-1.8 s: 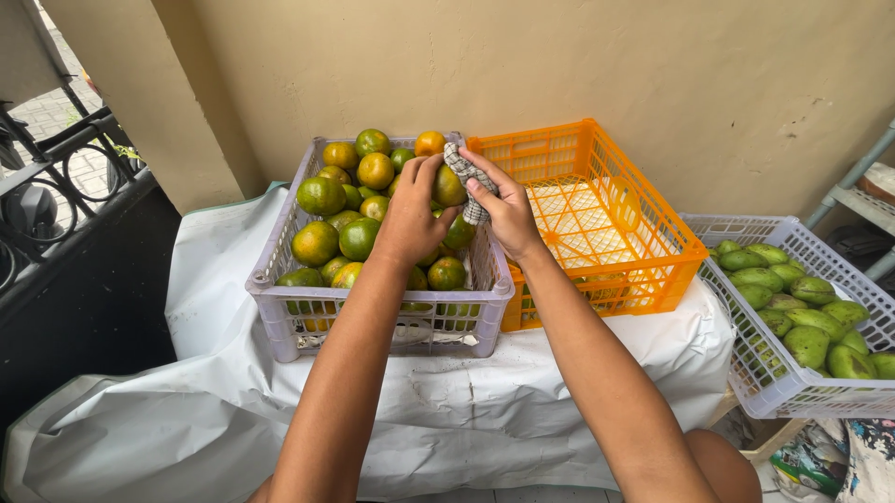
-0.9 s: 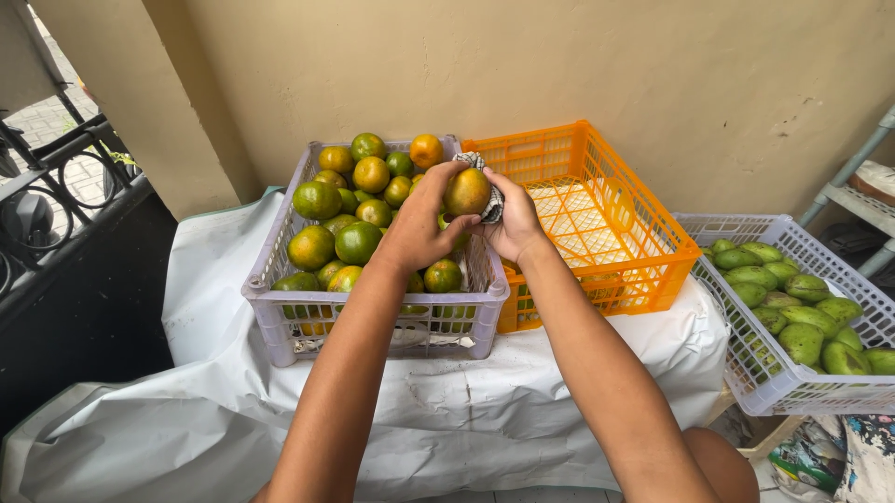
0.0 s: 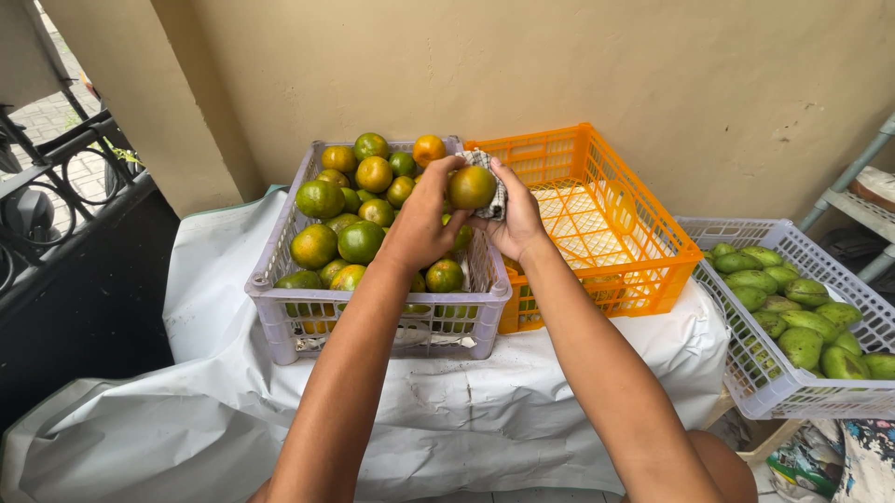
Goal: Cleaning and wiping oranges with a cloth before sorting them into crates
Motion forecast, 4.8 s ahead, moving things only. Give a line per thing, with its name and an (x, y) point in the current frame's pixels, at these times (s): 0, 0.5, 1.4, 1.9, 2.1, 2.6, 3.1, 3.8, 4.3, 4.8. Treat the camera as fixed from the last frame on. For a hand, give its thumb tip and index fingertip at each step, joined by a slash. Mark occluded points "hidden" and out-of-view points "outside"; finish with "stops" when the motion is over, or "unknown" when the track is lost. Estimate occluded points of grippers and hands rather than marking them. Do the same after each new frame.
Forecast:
checkered cloth: (491, 191) (506, 181) (542, 240) (552, 240) (548, 238) (547, 222) (545, 228) (544, 227) (543, 225) (542, 181)
yellow-green orange: (471, 187) (479, 195) (543, 262) stops
large green orange: (361, 242) (361, 242) (361, 242) (361, 242) (361, 242) (361, 242) (361, 242) (383, 230) (426, 211) (442, 198)
left hand: (466, 210)/(462, 156) (473, 221)/(475, 169) (458, 250)/(454, 240) (457, 259)/(453, 248) (457, 262)/(453, 252) (434, 248)/(429, 240) (398, 221)/(390, 211) (399, 204)/(381, 209) (404, 171)/(415, 186) (458, 215)/(432, 173)
right hand: (493, 156)/(475, 167) (482, 192)/(483, 166) (554, 274)/(532, 239) (555, 259)/(550, 237) (555, 257)/(548, 233) (554, 241)/(547, 220) (555, 241)/(546, 225) (554, 241)/(546, 227) (545, 238)/(545, 222) (537, 176)/(539, 162)

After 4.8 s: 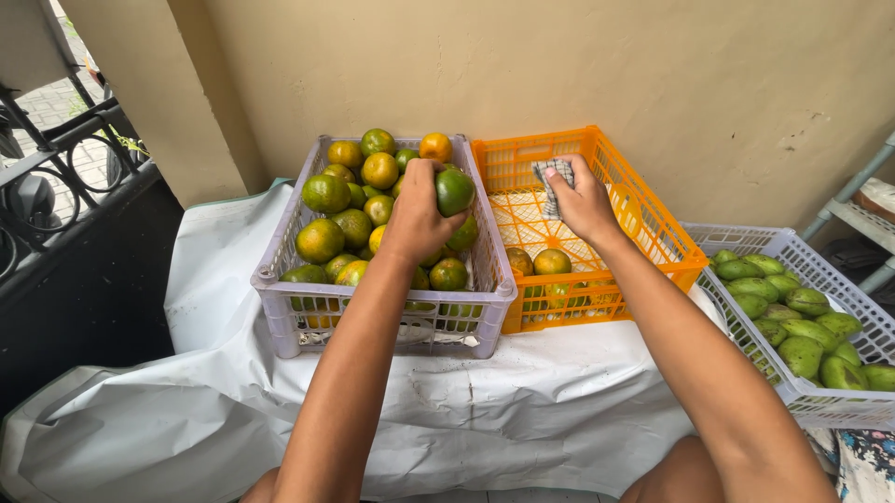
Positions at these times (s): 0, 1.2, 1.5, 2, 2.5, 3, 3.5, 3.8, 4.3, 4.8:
checkered cloth: (551, 180) (468, 157) (471, 160) (486, 171) (486, 178) (485, 177) (482, 180) (481, 180) (492, 185) (498, 173)
large green orange: (452, 191) (462, 199) (477, 200) (467, 185) (469, 192) (468, 192) (469, 196) (468, 196) (474, 191) (474, 183)
left hand: (465, 211)/(442, 168) (472, 222)/(457, 179) (478, 226)/(471, 181) (467, 206)/(459, 158) (459, 209)/(469, 168) (453, 215)/(468, 170) (456, 205)/(471, 172) (454, 207)/(471, 172) (478, 212)/(469, 167) (489, 210)/(465, 163)
right hand: (546, 175)/(549, 162) (480, 166)/(465, 157) (484, 166)/(475, 157) (477, 176)/(471, 146) (475, 186)/(470, 151) (475, 193)/(469, 151) (476, 199)/(467, 154) (476, 197)/(467, 155) (496, 166)/(475, 150) (484, 178)/(487, 146)

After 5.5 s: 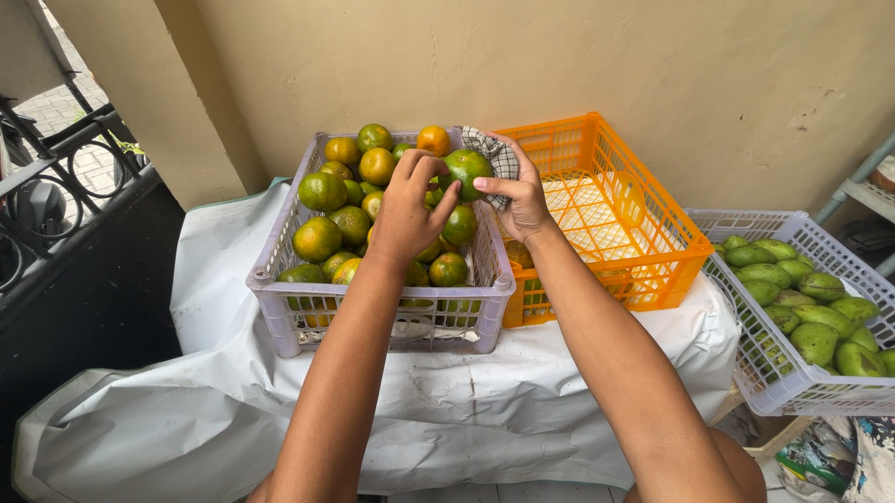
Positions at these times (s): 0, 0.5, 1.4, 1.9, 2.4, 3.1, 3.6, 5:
checkered cloth: (496, 162) (496, 162) (472, 175) (477, 176) (486, 193) (473, 181) (459, 142) (477, 173)
large green orange: (466, 175) (464, 175) (437, 169) (447, 177) (459, 184) (453, 189) (453, 176) (448, 180)
left hand: (454, 181)/(443, 175) (449, 182)/(439, 177) (451, 188)/(418, 143) (457, 189)/(442, 143) (464, 207)/(450, 159) (460, 211)/(457, 162) (461, 201)/(447, 149) (453, 183)/(432, 150)
right hand: (473, 181)/(487, 130) (467, 183)/(484, 131) (477, 154)/(463, 143) (480, 152)/(466, 135) (487, 156)/(471, 167) (472, 159)/(457, 147) (466, 141)/(449, 129) (455, 205)/(462, 143)

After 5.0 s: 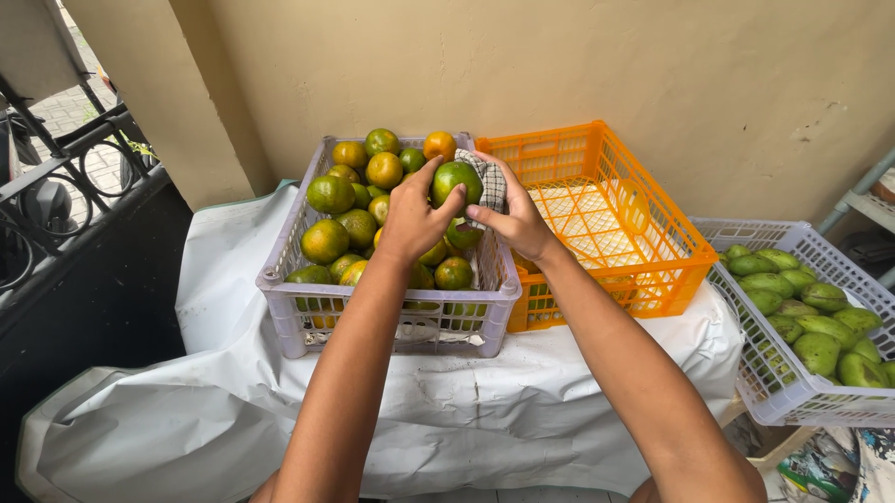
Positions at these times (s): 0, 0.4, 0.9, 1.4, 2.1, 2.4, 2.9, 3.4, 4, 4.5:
left hand: (461, 191)/(440, 159) (461, 206)/(448, 161) (461, 212)/(452, 165) (465, 208)/(446, 153) (472, 211)/(456, 155) (473, 213)/(460, 155) (468, 207)/(455, 152) (460, 213)/(448, 153) (461, 208)/(438, 155) (465, 220)/(455, 173)
right hand: (463, 212)/(471, 152) (466, 218)/(475, 158) (464, 221)/(475, 159) (471, 210)/(484, 150) (476, 208)/(481, 155) (478, 212)/(480, 156) (481, 206)/(480, 154) (474, 211)/(476, 160) (475, 209)/(478, 158) (479, 192)/(459, 168)

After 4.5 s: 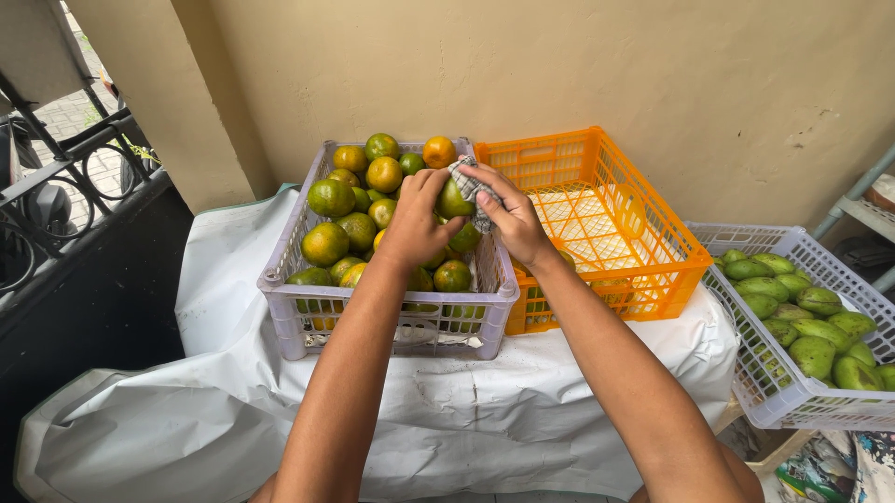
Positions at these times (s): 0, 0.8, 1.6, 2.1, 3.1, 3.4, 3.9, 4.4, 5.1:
checkered cloth: (474, 186) (497, 179) (451, 187) (466, 184) (474, 202) (473, 202) (472, 204) (469, 204) (443, 180)
large green orange: (453, 197) (453, 179) (446, 210) (448, 201) (444, 195) (444, 197) (445, 201) (443, 203) (435, 205)
left hand: (463, 219)/(453, 172) (469, 196)/(438, 154) (470, 226)/(444, 188) (466, 223)/(435, 184) (462, 211)/(420, 173) (460, 214)/(420, 170) (456, 225)/(427, 176) (452, 230)/(420, 174) (448, 224)/(419, 183)
right hand: (477, 191)/(457, 167) (508, 168)/(507, 157) (461, 213)/(438, 189) (475, 192)/(462, 164) (478, 180)/(461, 169) (479, 181)/(465, 167) (474, 183)/(461, 168) (472, 185)/(460, 168) (450, 197)/(427, 172)

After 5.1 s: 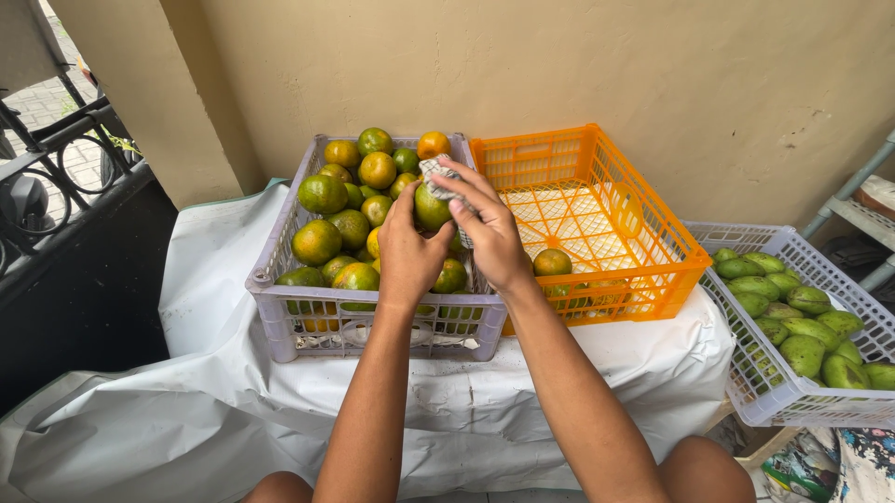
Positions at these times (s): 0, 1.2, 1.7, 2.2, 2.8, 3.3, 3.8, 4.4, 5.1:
checkered cloth: (445, 180) (462, 198) (439, 183) (476, 188) (459, 180) (454, 178) (455, 179) (473, 194) (472, 189)
large green orange: (435, 205) (439, 199) (425, 201) (449, 191) (437, 196) (436, 202) (434, 200) (443, 196) (442, 194)
left hand: (448, 225)/(418, 182) (450, 225)/(421, 170) (455, 219)/(408, 174) (466, 214)/(426, 167) (452, 204)/(413, 180) (460, 212)/(428, 179) (451, 212)/(422, 174) stops
right hand: (452, 197)/(429, 171) (466, 191)/(459, 162) (442, 208)/(418, 183) (482, 182)/(477, 152) (470, 185)/(455, 149) (465, 201)/(444, 174) (466, 197)/(440, 176) (475, 187)/(466, 159) (478, 180)/(463, 150)

